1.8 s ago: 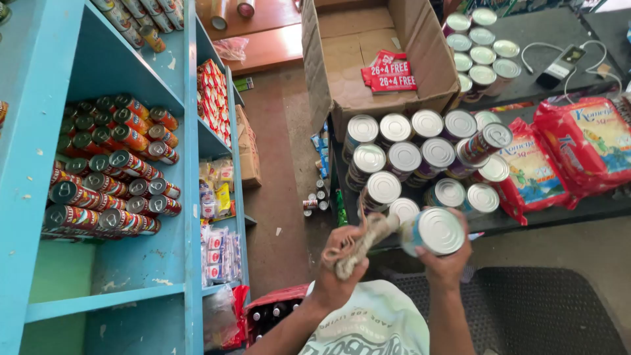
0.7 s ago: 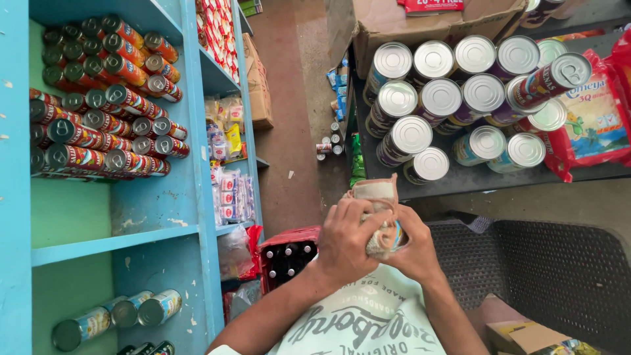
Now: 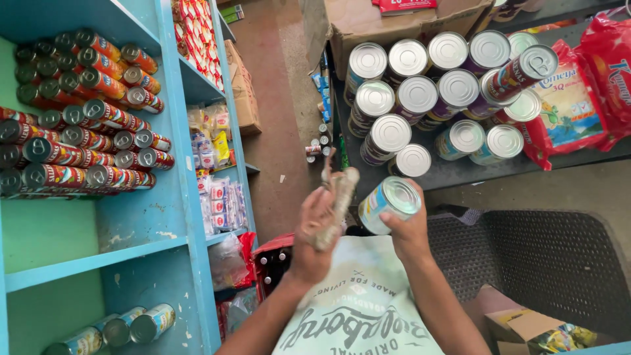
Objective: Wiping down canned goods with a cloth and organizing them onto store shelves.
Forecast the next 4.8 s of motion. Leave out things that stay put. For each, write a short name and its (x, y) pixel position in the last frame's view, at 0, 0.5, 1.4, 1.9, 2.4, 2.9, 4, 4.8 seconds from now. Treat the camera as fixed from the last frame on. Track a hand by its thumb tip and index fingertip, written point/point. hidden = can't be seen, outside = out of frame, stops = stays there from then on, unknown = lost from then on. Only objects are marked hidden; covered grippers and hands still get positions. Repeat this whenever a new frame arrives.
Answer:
beige cleaning cloth: (333, 205) (348, 194) (266, 246) (251, 255) (308, 212) (422, 200) (416, 205) (293, 200)
light blue Doreen milk can: (389, 205) (375, 206) (298, 217) (278, 220) (337, 212) (432, 229) (445, 226) (309, 223)
left hand: (338, 225)/(324, 192) (356, 216)/(344, 177) (267, 249)/(269, 221) (237, 268)/(242, 231) (305, 231)/(314, 200) (402, 217)/(447, 189) (418, 224)/(416, 206) (289, 220)/(303, 205)
right hand: (377, 215)/(403, 179) (366, 220)/(379, 183) (301, 228)/(277, 211) (277, 234)/(253, 220) (333, 229)/(334, 186) (423, 247)/(436, 200) (442, 240)/(469, 196) (328, 242)/(326, 198)

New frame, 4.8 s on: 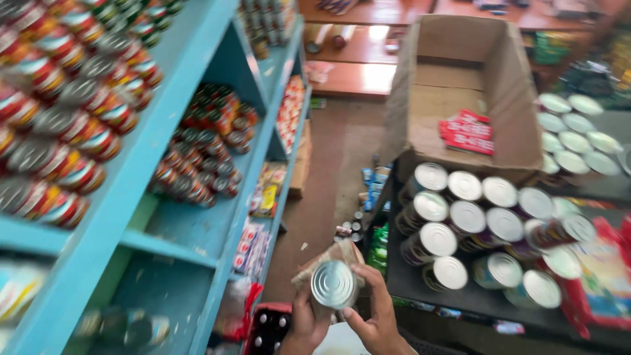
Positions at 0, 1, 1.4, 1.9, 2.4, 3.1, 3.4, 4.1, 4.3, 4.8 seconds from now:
beige cleaning cloth: (320, 264) (277, 288) (300, 285) (320, 273) (317, 260) (293, 271) (295, 269) (283, 300) (301, 299) outside
light blue Doreen milk can: (333, 286) (324, 289) (347, 271) (354, 258) (352, 285) (327, 262) (337, 272) (333, 263) (324, 262) (298, 311)
left hand: (311, 281)/(327, 273) (293, 316)/(279, 280) (328, 317)/(301, 276) (362, 318)/(327, 272) (325, 254)/(340, 253) (306, 277)/(292, 254) (303, 286)/(295, 257) (294, 290)/(287, 287) (326, 303)/(311, 296) (283, 350)/(274, 346)
right hand: (343, 310)/(354, 269) (340, 278)/(318, 259) (361, 259)/(337, 244) (364, 252)/(347, 238) (370, 268)/(350, 258) (322, 287)/(342, 235) (336, 300)/(343, 237) (347, 243)/(330, 247) (333, 248)/(315, 254) (303, 300)/(292, 299)

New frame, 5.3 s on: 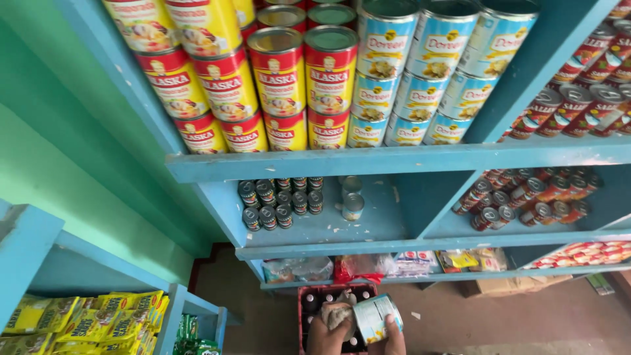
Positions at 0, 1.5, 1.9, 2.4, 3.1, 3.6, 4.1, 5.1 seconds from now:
beige cleaning cloth: (340, 314) outside outside outside outside (349, 186) (379, 321) hidden
light blue Doreen milk can: (377, 319) outside outside outside outside outside hidden hidden
left hand: (347, 323)/(348, 311) outside outside outside outside outside (376, 318)/(387, 311) outside
right hand: (390, 318)/(380, 303) outside outside outside outside (503, 19)/outside outside/(407, 353) outside

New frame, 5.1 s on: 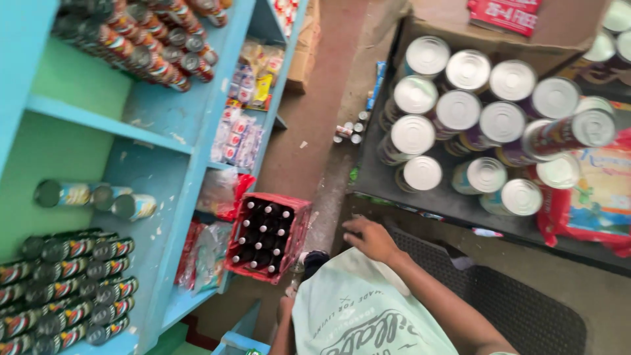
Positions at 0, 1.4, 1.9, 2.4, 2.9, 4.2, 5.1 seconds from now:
beige cleaning cloth: hidden (287, 208) (327, 166) (368, 190) (362, 188) (355, 212) (375, 207)
light blue Doreen milk can: (480, 177) (447, 217) (379, 229) (364, 221) (367, 218) (371, 201) (391, 208)
left hand: (296, 290)/(290, 299) (295, 206)/(296, 207) (320, 177)/(324, 166) (367, 215)/(365, 211) (357, 204)/(367, 193) (348, 217)/(359, 209) (370, 232)/(377, 226)
right hand: (347, 240)/(346, 228) (426, 219)/(467, 214) (383, 241)/(392, 210) (362, 213)/(370, 197) (357, 215)/(368, 197) (364, 210)/(383, 187) (369, 215)/(402, 199)

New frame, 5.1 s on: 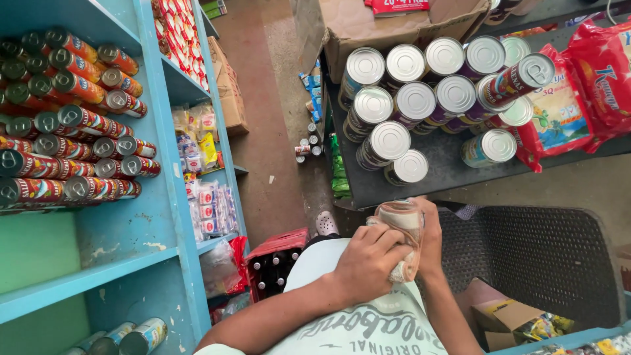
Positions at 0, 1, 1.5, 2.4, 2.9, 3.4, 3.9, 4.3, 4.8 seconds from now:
beige cleaning cloth: (399, 232) (380, 235) (365, 210) (396, 221) (384, 214) (368, 211) (358, 192) (378, 219) (376, 224)
light blue Doreen milk can: (402, 215) (398, 227) (391, 228) (391, 230) (390, 231) (391, 224) (381, 220) (384, 223) (387, 226)
left hand: (408, 258)/(411, 249) (389, 247)/(383, 240) (372, 219)/(373, 203) (390, 236)/(394, 221) (391, 233)/(391, 222) (376, 229)/(373, 220) (357, 196)/(352, 185) (387, 233)/(382, 232) (375, 243)/(379, 232)
right hand: (387, 232)/(408, 202) (385, 229)/(405, 208) (376, 238)/(399, 210) (368, 238)/(399, 195) (370, 242)/(386, 212) (382, 241)/(394, 205) (373, 237)/(387, 202) (366, 235)/(379, 206) (368, 242)/(378, 211)

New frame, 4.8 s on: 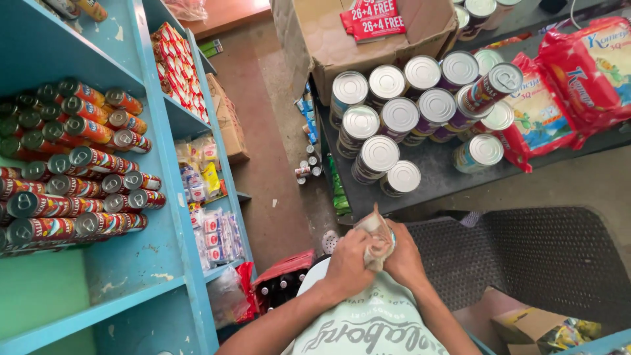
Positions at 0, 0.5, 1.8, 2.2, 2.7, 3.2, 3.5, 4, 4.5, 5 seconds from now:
beige cleaning cloth: (376, 239) (364, 231) (369, 243) (369, 238) (374, 239) (373, 229) (371, 239) (376, 260) (381, 247) (354, 235)
light blue Doreen milk can: (388, 240) (382, 240) (382, 250) (383, 248) (385, 252) (386, 252) (390, 247) (382, 250) (392, 238) (400, 236)
left hand: (376, 257)/(379, 247) (365, 252)/(370, 240) (365, 260)/(370, 249) (366, 258)/(370, 249) (374, 257)/(379, 245) (374, 245)/(378, 233) (372, 253)/(372, 241) (372, 272)/(367, 262) (385, 269)/(389, 255) (359, 229)/(358, 224)
right hand: (371, 258)/(379, 226) (374, 260)/(382, 224) (370, 269)/(375, 234) (376, 269)/(381, 232) (377, 272)/(382, 235) (375, 272)/(381, 233) (384, 265)/(391, 232) (374, 267)/(380, 233) (381, 250)/(389, 225) (372, 256)/(403, 213)

